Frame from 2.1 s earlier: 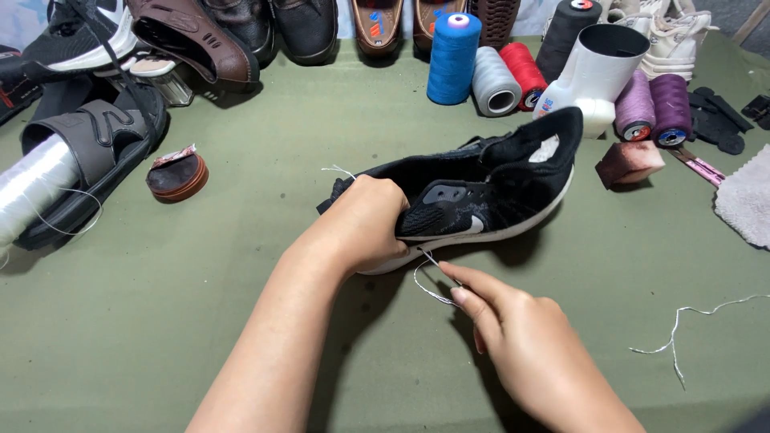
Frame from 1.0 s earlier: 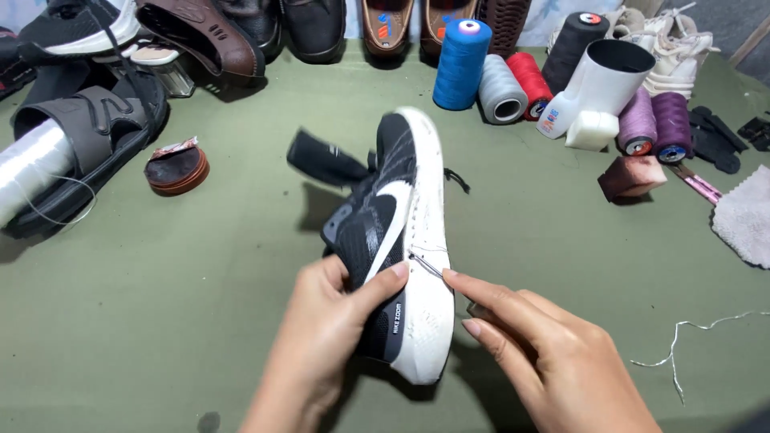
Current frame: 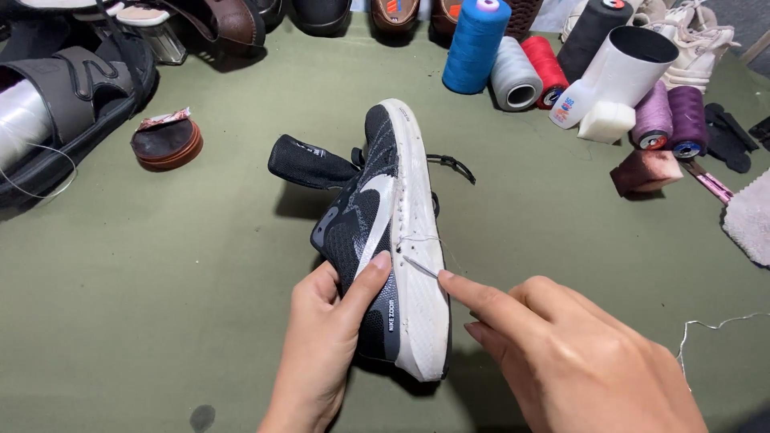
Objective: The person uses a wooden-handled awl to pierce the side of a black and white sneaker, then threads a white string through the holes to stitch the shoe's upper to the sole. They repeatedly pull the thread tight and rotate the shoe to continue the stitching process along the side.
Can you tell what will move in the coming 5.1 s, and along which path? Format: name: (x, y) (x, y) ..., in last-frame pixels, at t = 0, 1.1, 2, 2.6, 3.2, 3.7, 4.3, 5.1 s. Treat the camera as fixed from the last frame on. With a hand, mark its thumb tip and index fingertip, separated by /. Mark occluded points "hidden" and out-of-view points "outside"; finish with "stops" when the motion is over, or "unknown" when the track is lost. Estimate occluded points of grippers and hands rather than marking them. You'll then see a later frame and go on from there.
wooden-handled awl: (436, 277) (426, 271) stops
left hand: (385, 259)/(396, 248) (392, 240)/(396, 265) (388, 247)/(375, 279) (389, 247)/(385, 271) (393, 246)/(392, 263) (392, 249)/(377, 278) (391, 249)/(387, 268) (392, 249)/(386, 272)
right hand: (499, 333)/(448, 283) (485, 314)/(443, 273) (469, 331)/(438, 280) (464, 332)/(439, 282) (463, 333)/(436, 280) (476, 331)/(439, 286) (465, 330)/(434, 281) (470, 334)/(438, 285)

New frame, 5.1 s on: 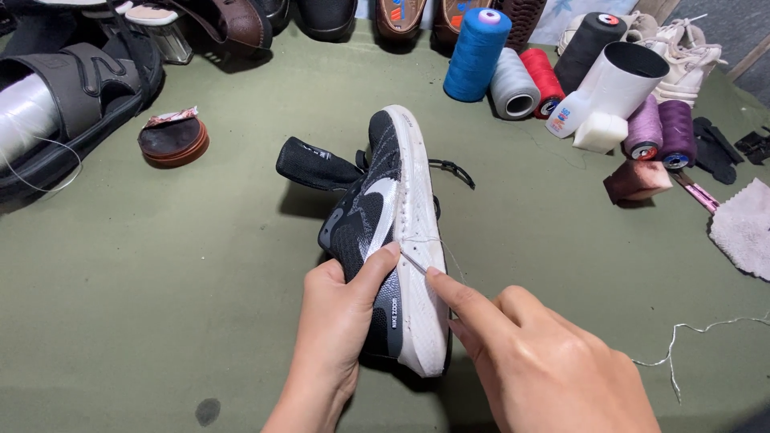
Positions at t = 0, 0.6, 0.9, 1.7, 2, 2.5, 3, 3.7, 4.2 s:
left hand: (394, 247)/(387, 269) (393, 248)/(391, 266) (394, 247)/(387, 271) (393, 247)/(389, 269) (394, 248)/(373, 279) (392, 246)/(396, 262) (396, 246)/(387, 270) (397, 246)/(394, 267) (397, 246)/(398, 263)
right hand: (468, 330)/(438, 282) (470, 329)/(441, 282) (464, 329)/(440, 279) (455, 325)/(437, 278) (451, 327)/(435, 277) (450, 327)/(436, 270) (465, 337)/(442, 283) (458, 336)/(440, 284) (466, 339)/(445, 281)

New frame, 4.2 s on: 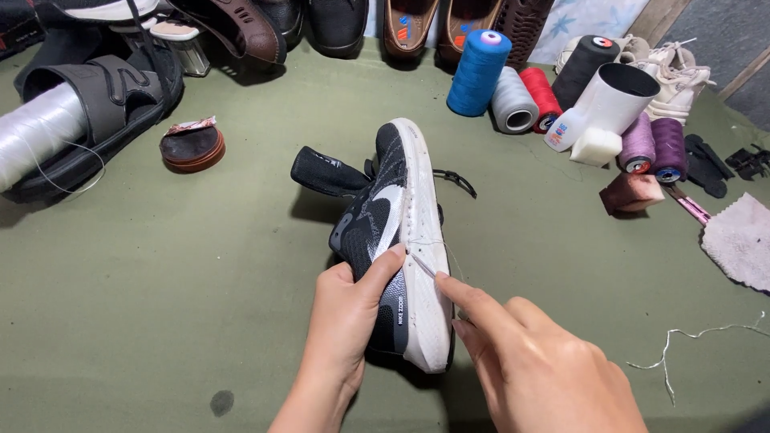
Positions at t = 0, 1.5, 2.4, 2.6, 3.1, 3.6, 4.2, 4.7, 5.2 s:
wooden-handled awl: (432, 275) (425, 265) (432, 255) (432, 249) (450, 246) (480, 246) (442, 259) (436, 246) (444, 240)
right hand: (465, 338)/(446, 284) (452, 320)/(438, 275) (453, 312)/(444, 269) (465, 298)/(449, 270) (498, 262)/(481, 258) (505, 264)/(468, 248) (492, 300)/(459, 272) (498, 286)/(452, 254) (532, 261)/(483, 253)

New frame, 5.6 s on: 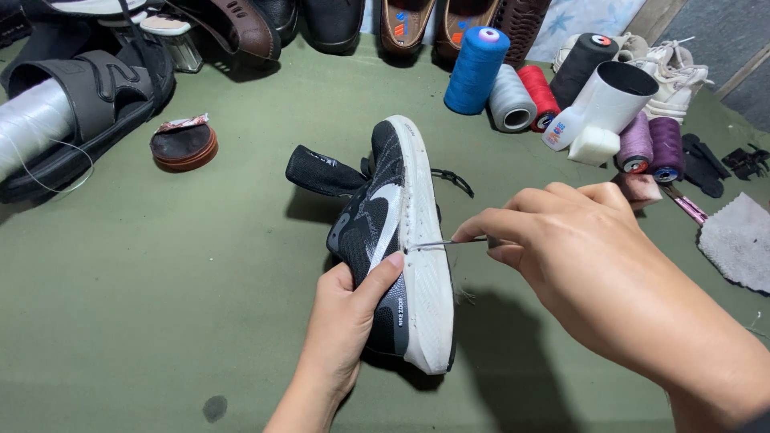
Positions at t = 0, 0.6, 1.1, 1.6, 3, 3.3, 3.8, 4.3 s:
black and white Nike sneaker: (393, 242) (393, 242) (393, 242) (393, 243) (392, 242) (392, 242) (395, 240) (430, 225)
wooden-handled awl: (488, 239) (498, 241) (497, 242) (498, 241) (494, 243) (488, 243) (568, 240) (573, 257)
left hand: (399, 257)/(403, 262) (398, 256)/(405, 261) (397, 257)/(404, 262) (398, 258)/(403, 265) (398, 256)/(407, 258) (399, 257)/(402, 265) (399, 255)/(406, 262) (427, 231)/(431, 240)
right hand: (498, 249)/(465, 247) (496, 255)/(460, 250) (490, 255)/(455, 249) (495, 254)/(457, 249) (491, 254)/(456, 250) (482, 252)/(450, 249) (561, 245)/(555, 214) (574, 283)/(565, 255)

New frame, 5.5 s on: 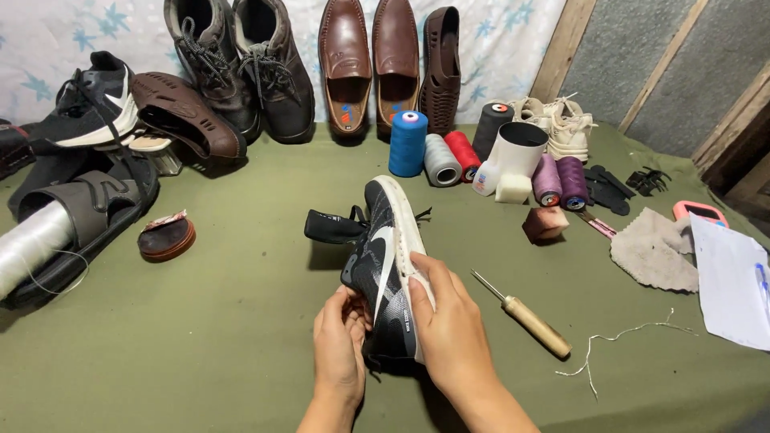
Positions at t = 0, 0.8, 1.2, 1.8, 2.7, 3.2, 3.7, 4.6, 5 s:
black and white Nike sneaker: (390, 265) (390, 266) (395, 271) (392, 271) (398, 272) stops
left hand: (347, 292)/(361, 303) (377, 300)/(385, 295) (395, 304)/(399, 300) (396, 302)/(398, 294) (396, 303)/(403, 297) (396, 306)/(403, 312) stops
right hand: (417, 282)/(411, 261) (417, 281)/(427, 279) (424, 288)/(435, 294) (414, 300)/(423, 308) (453, 246)/(466, 260) (437, 252)/(451, 255) (454, 291)/(422, 280) (428, 284)/(429, 272) (436, 281)/(427, 272)

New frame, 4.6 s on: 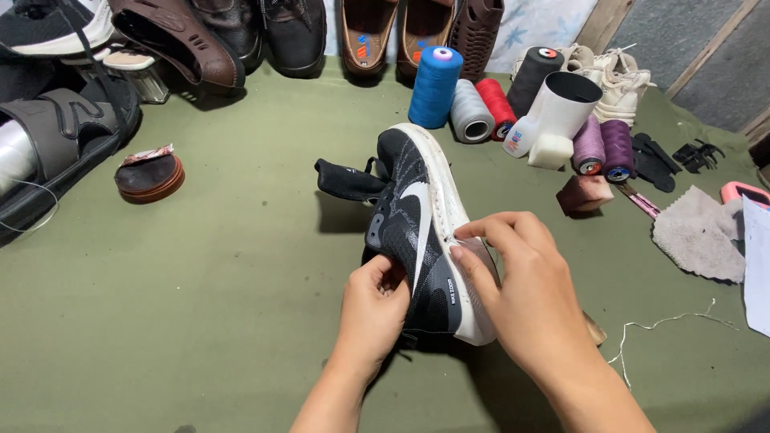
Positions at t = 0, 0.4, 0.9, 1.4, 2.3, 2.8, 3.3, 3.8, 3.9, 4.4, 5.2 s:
white stitching thread: (456, 241) (456, 238) (454, 245) (454, 246) (450, 243) (452, 234) (446, 276) (442, 275) (447, 271) (462, 226) (471, 236)
left hand: (415, 272)/(421, 275) (416, 270)/(424, 275) (417, 268)/(425, 275) (415, 271)/(423, 279) (402, 280)/(399, 296) (412, 273)/(419, 276) (407, 278)/(397, 300) (390, 291)/(383, 302) (391, 291)/(383, 301) (410, 269)/(415, 258) (435, 268)/(452, 238)
right hand: (459, 251)/(459, 237) (469, 249)/(458, 238) (469, 250)/(457, 248) (474, 253)/(459, 249) (463, 242)/(459, 247) (463, 225)/(462, 235) (462, 282)/(460, 287) (448, 286)/(448, 278) (456, 282)/(456, 274) (481, 211)/(483, 213) (482, 238)/(481, 238)

